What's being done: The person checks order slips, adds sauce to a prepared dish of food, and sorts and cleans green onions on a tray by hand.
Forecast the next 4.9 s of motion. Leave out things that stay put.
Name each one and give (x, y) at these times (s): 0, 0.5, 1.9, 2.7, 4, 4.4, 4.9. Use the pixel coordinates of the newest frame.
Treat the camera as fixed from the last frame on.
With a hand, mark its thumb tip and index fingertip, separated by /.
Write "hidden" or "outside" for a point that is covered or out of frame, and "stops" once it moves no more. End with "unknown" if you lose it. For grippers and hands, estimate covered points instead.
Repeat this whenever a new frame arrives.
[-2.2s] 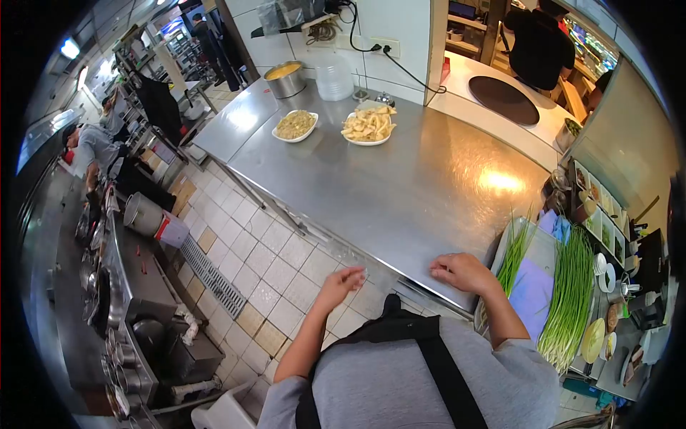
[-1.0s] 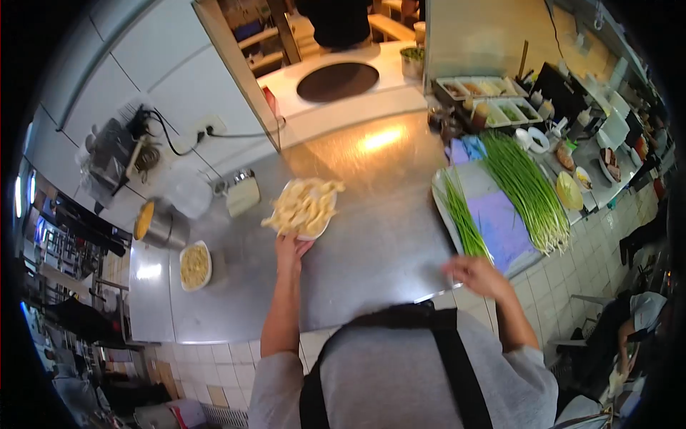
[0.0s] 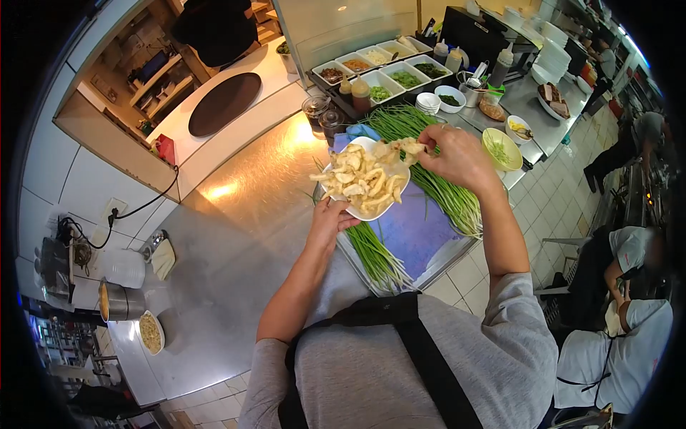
white dish of fried strips: (364, 178) (352, 173) (377, 203) (379, 212) (253, 271) (234, 274) (238, 272)
left hand: (347, 201)/(348, 193) (352, 202)/(347, 188) (354, 220)/(355, 205) (350, 225)/(350, 207) (248, 297)/(244, 285) (226, 305)/(229, 290) (45, 299)/(45, 296)
right hand: (426, 153)/(430, 143) (363, 192)/(373, 179) (385, 176)/(376, 163) (356, 178)/(346, 170) (357, 258)/(353, 248) (291, 308)/(281, 303) (275, 290)/(272, 288)

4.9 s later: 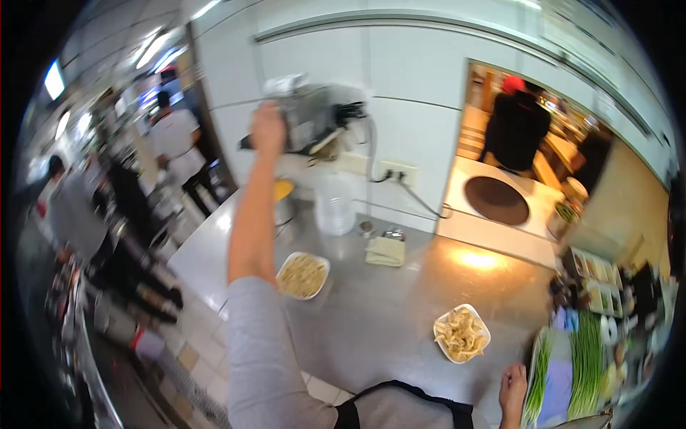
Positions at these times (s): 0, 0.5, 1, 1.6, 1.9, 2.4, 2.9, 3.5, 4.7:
white printed order slip: (285, 85) (278, 86) (441, 283) (508, 347) (562, 185) (575, 92) (572, 87) (582, 92) hidden
white printed order slip: hidden (272, 89) (422, 286) (461, 313) (409, 320) (376, 353) (379, 353) (376, 354) (278, 406)
left hand: (272, 109)/(270, 107) (264, 89)/(252, 83) (425, 302)/(413, 277) (450, 321)/(454, 310) (405, 329)/(396, 321) (376, 362)/(365, 353) (376, 363)/(366, 356) (370, 364)/(358, 352) (259, 408)/(253, 388)
right hand: (508, 374)/(509, 372) (528, 357)/(532, 356) (452, 285)/(453, 268) (502, 337)/(494, 330) (573, 181)/(566, 169) (589, 104)/(582, 87) (588, 98)/(582, 81) (594, 104)/(596, 93) (290, 408)/(288, 401)

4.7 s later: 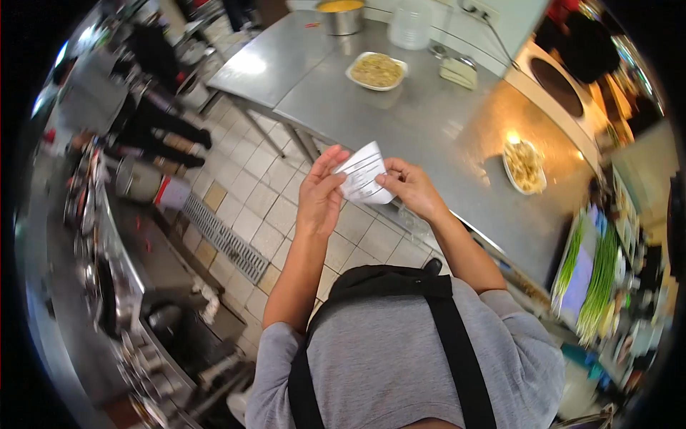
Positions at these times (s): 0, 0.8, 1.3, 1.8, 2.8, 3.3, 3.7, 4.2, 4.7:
white printed order slip: (364, 175) (531, 363) (565, 389) (582, 408) (603, 412) hidden hidden hidden hidden
left hand: (343, 174)/(338, 149) (527, 353)/(531, 346) (571, 374)/(573, 374) (588, 398)/(587, 401) (610, 404)/(608, 405) (591, 382)/(590, 380) (606, 375)/(604, 373) (619, 374)/(618, 373) (619, 376)/(617, 376)
right hand: (379, 178)/(374, 172) (534, 376)/(536, 373) (564, 399)/(567, 395) (575, 417)/(575, 417) (599, 419)/(600, 418) unknown

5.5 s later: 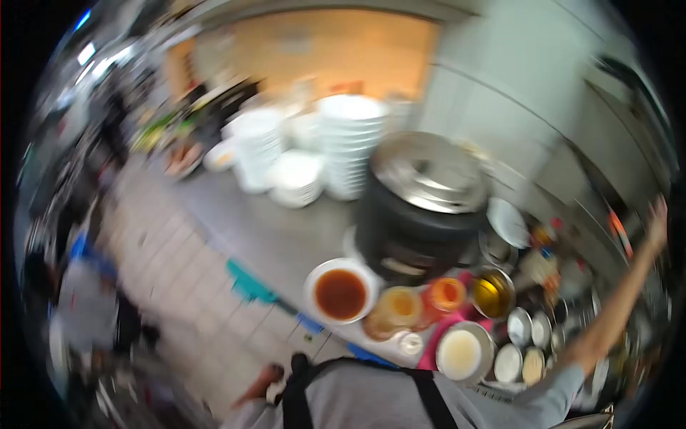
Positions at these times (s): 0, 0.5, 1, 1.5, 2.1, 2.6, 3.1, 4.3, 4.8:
white dish of fried strips: hidden (146, 117) (146, 117) (146, 117) (146, 117) (146, 117) (146, 117) (148, 115) (166, 105)
white dish of fried rice: hidden (139, 112) (139, 112) (139, 112) (139, 112) (139, 112) (139, 112) (141, 110) (153, 106)
left hand: (284, 368)/(285, 371) (216, 369)/(217, 369) (170, 290)/(171, 288) (148, 276)/(148, 277) (118, 204)/(119, 204) (113, 206)/(114, 208) (115, 161)/(117, 160) (139, 115)/(140, 115) (149, 111)/(152, 110)
right hand: (660, 205)/(659, 196) (288, 278)/(287, 275) (211, 287)/(211, 290) (118, 206)/(120, 209) (127, 167)/(129, 168) (113, 149)/(114, 150) (126, 132)/(128, 132) (150, 115)/(153, 114) (168, 105)/(170, 106)

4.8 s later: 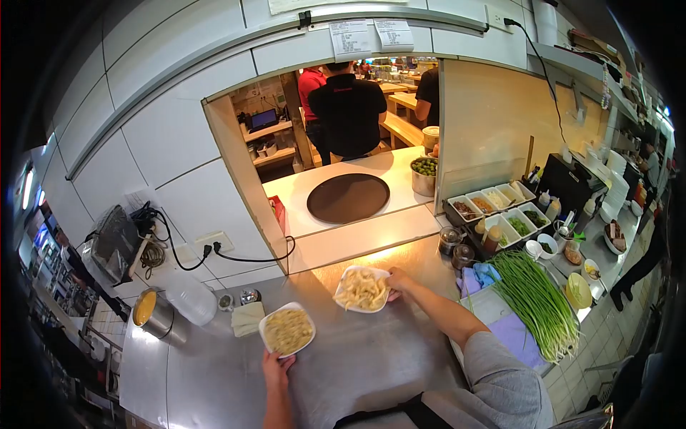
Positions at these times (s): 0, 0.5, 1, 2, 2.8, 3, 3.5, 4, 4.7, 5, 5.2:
white dish of fried strips: (362, 290) (382, 237) (380, 226) stops
white dish of fried rice: (287, 330) (344, 255) (344, 246) stops
small bunch of green onions: hidden hidden hidden hidden hidden hidden hidden hidden (562, 322) (562, 314) (571, 306)
left hand: (279, 353)/(275, 342) (335, 272)/(329, 267) (285, 359)/(283, 354) (280, 393)/(281, 390) (282, 392)/(282, 391) (283, 393)/(284, 390) (313, 411)/(316, 407) (528, 399)/(527, 393) (566, 318)/(559, 317) (564, 311)/(559, 312) (573, 308)/(570, 308)
right hand: (385, 281)/(384, 278) (402, 240)/(401, 238) (404, 81)/(401, 63) (395, 66)/(385, 47) (403, 244)/(395, 228) (410, 380)/(401, 351) outside (566, 419)/(566, 411) (585, 324)/(584, 322) (581, 310)/(579, 308) (583, 307)/(579, 307)

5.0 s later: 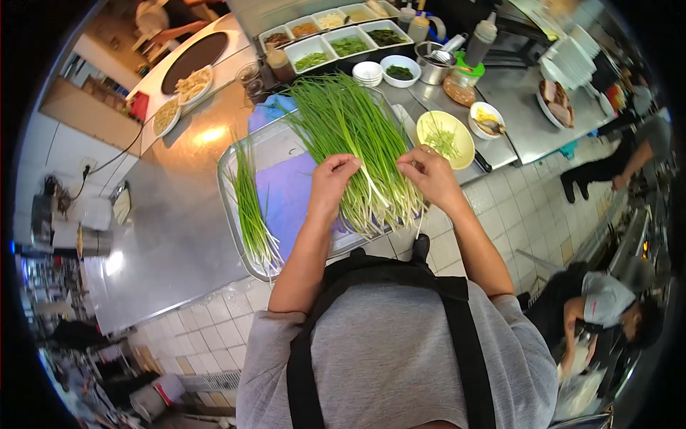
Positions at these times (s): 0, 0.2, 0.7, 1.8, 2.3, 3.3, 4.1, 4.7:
small bunch of green onions: (361, 166) (362, 156) (371, 180) (399, 153) (398, 154) (415, 148) (407, 146) (420, 157)
left hand: (359, 162)/(357, 162) (362, 161)/(363, 159) (375, 187)/(372, 183) (398, 170)/(397, 166) (398, 181)/(397, 175) (398, 183)/(400, 181) (389, 192)/(392, 191) (396, 201)/(400, 202)
right hand: (402, 168)/(403, 165) (396, 164)/(395, 163) (406, 176)/(411, 170) (409, 155)/(407, 158) (406, 153)/(395, 154) (436, 128)/(432, 120) (463, 122)/(461, 118) (448, 128)/(447, 121)

